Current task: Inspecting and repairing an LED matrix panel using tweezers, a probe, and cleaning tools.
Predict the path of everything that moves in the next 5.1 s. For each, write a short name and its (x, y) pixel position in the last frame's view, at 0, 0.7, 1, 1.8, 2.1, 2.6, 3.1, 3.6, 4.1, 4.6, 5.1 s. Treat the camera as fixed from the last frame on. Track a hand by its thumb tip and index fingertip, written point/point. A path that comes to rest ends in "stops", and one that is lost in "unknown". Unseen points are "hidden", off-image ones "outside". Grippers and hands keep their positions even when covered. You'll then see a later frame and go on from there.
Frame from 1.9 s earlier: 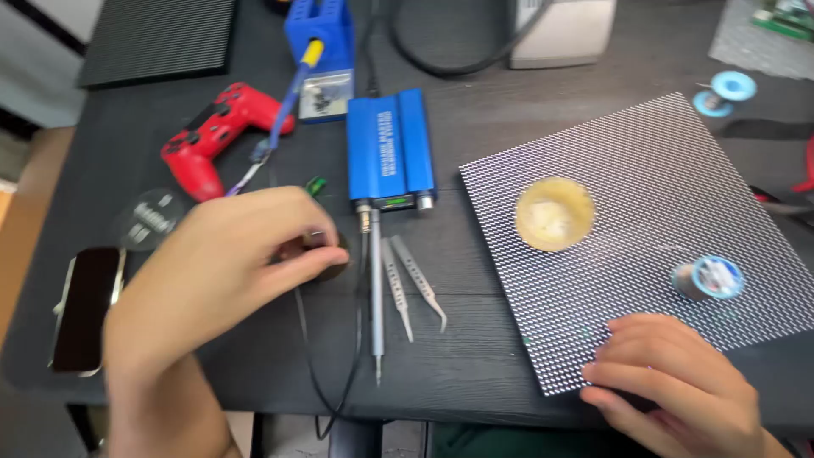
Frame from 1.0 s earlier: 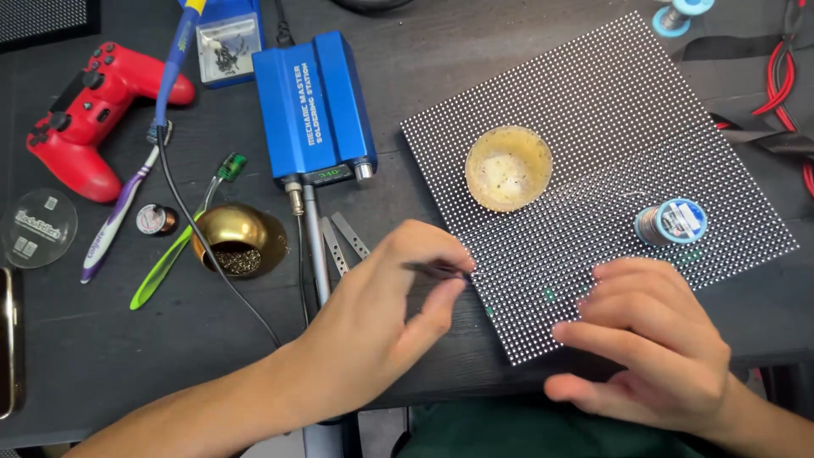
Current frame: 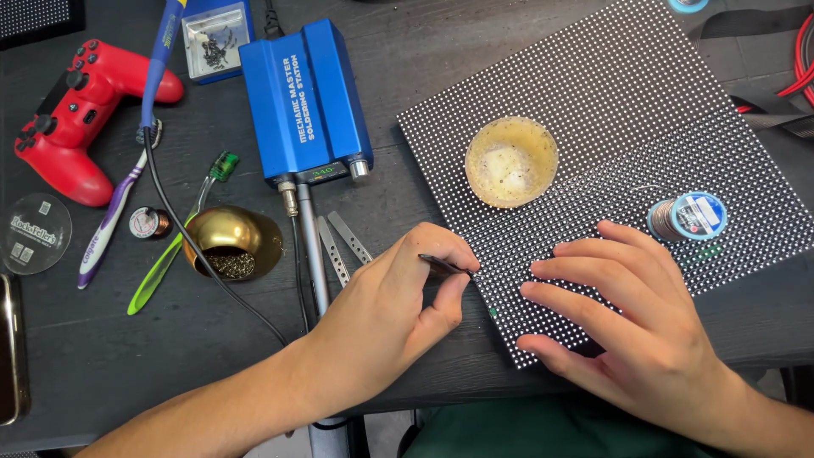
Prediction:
black tweezers: (443, 265) (442, 263) (446, 309) (456, 396) (456, 384) (458, 380) (457, 380) (455, 384) (459, 400) stops
left hand: (459, 281)/(466, 262) (462, 282)/(469, 262) (479, 322)/(486, 303) (498, 358)/(508, 353) (501, 356)/(509, 353) (505, 354)/(513, 351) (504, 354)/(512, 350) (504, 358)/(511, 354) (492, 366)/(519, 366) (531, 377)/(532, 379) (505, 363)/(520, 360)
right hand: (519, 340)/(527, 294) (524, 339)/(531, 292) (524, 338)/(535, 296) (544, 331)/(551, 323) (541, 336)/(551, 324) (546, 334)/(551, 322) (551, 337)/(549, 322) (551, 337)/(546, 323) (557, 337)/(551, 326) stops

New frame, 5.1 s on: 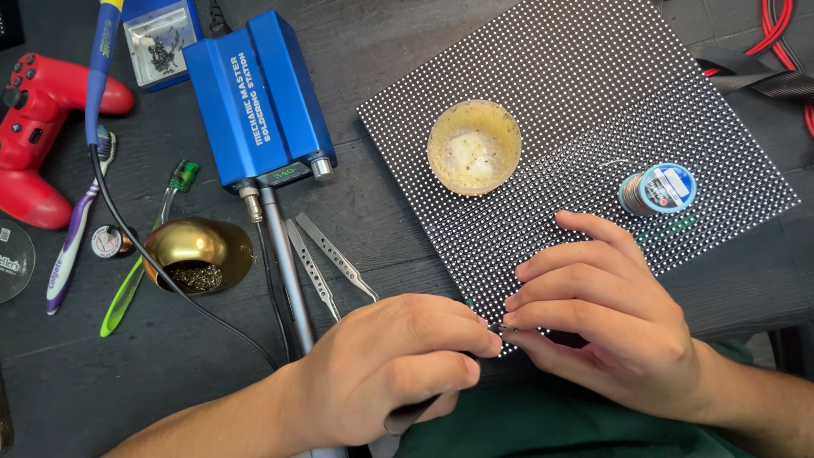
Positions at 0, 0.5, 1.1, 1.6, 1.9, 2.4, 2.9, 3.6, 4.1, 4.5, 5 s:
black tweezers: (411, 412) (408, 404) (410, 411) (411, 410) (405, 414) (382, 410) (375, 409) (366, 408) (359, 406) stops
left hand: (463, 364)/(469, 365) (466, 368)/(465, 366) (466, 375)/(464, 371) (468, 375)/(467, 372) (464, 374)/(462, 374) (440, 385)/(429, 388) (412, 371)/(394, 387) (401, 368)/(382, 383) (392, 365)/(372, 385) stops
right hand: (510, 331)/(511, 323) (517, 331)/(517, 327) (516, 332)/(517, 329) (516, 330)/(513, 323) (518, 330)/(519, 323) (505, 342)/(508, 333) (489, 348)/(492, 339) (478, 349)/(482, 336) (474, 347)/(478, 335) (468, 348)/(475, 337) (466, 346)/(473, 335)

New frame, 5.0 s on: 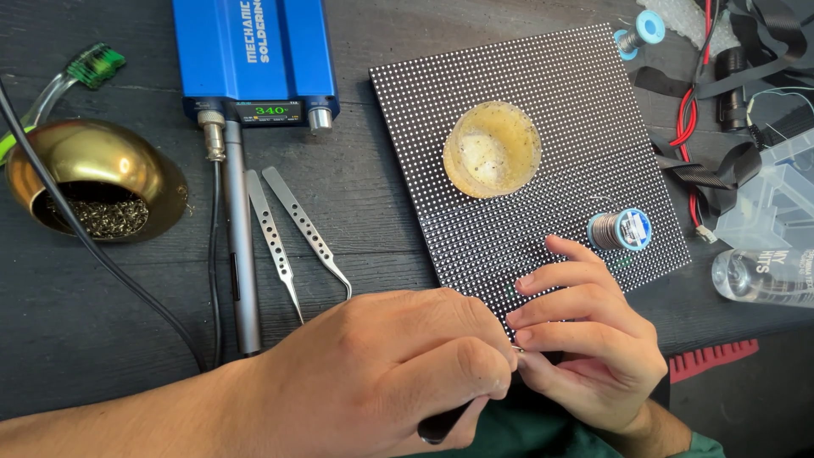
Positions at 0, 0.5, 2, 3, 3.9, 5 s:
black tweezers: (444, 421) (443, 428) (451, 407) (449, 440) (447, 419) (447, 420)
left hand: (473, 367)/(486, 390) (468, 369)/(482, 402) (482, 360)/(499, 383) (494, 382)/(488, 398) (484, 373)/(496, 392) (484, 370)/(487, 403)

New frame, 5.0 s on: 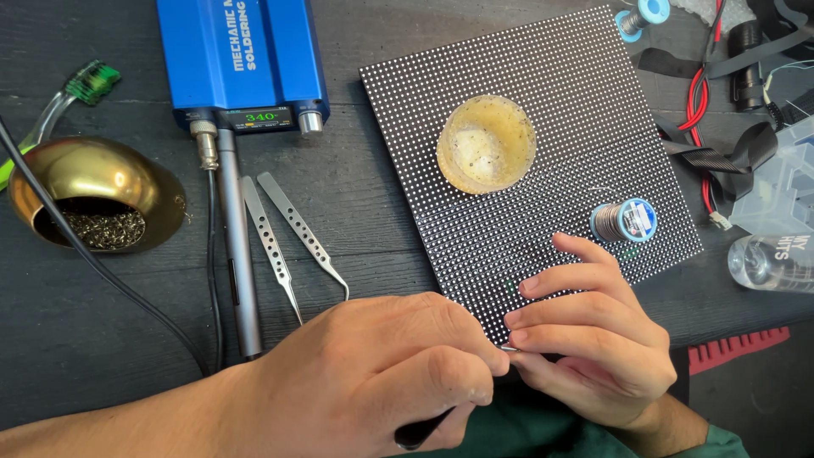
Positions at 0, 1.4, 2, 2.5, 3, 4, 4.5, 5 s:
left hand: (464, 374)/(462, 409) (469, 376)/(455, 415) (471, 378)/(459, 408) (474, 373)/(479, 392) (469, 372)/(485, 384) (473, 375)/(474, 391) (466, 378)/(460, 402) (472, 374)/(466, 396)

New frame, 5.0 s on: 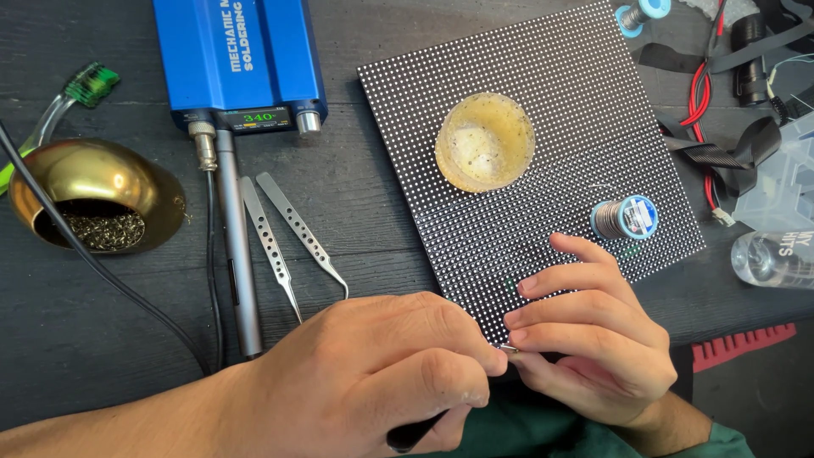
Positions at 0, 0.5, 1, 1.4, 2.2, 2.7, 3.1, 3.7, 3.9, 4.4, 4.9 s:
black tweezers: (416, 430) (421, 420) (414, 416) (417, 416) (424, 404) (417, 404) (419, 416) (416, 426) (405, 427) (426, 376) (440, 368)
left hand: (471, 376)/(465, 398) (465, 372)/(476, 391) (467, 371)/(469, 382) (471, 376)/(470, 388) (471, 370)/(473, 378) (467, 366)/(467, 380) (474, 372)/(468, 387) (475, 382)/(459, 402) (463, 372)/(447, 398) (456, 325)/(466, 337) (475, 320)/(478, 333)
right hand: (508, 351)/(520, 340) (511, 351)/(519, 340) (510, 352)/(519, 340) (510, 352)/(519, 340) (507, 352)/(518, 341) (509, 351)/(518, 339) (509, 350)/(520, 339) (505, 352)/(520, 341) (526, 358)/(537, 350) (581, 365)/(581, 361) (572, 363)/(577, 355)

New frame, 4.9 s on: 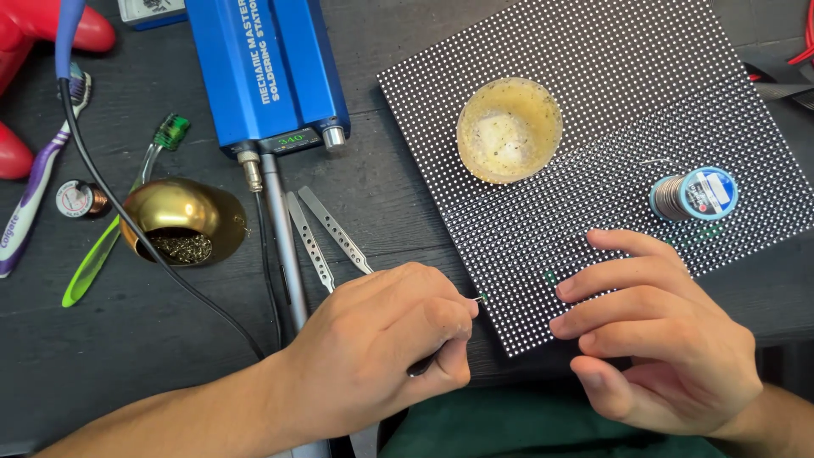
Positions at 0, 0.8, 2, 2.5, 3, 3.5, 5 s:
black tweezers: (424, 364) hidden hidden outside hidden hidden (408, 254)
blue and yellow soldering iron: (69, 28) (69, 28) (69, 28) outside hidden outside (634, 372)
left hand: (462, 318)/(460, 331) (479, 423)/(472, 405) unknown
right hand: (579, 361)/(589, 352) (528, 387)/(519, 312) unknown

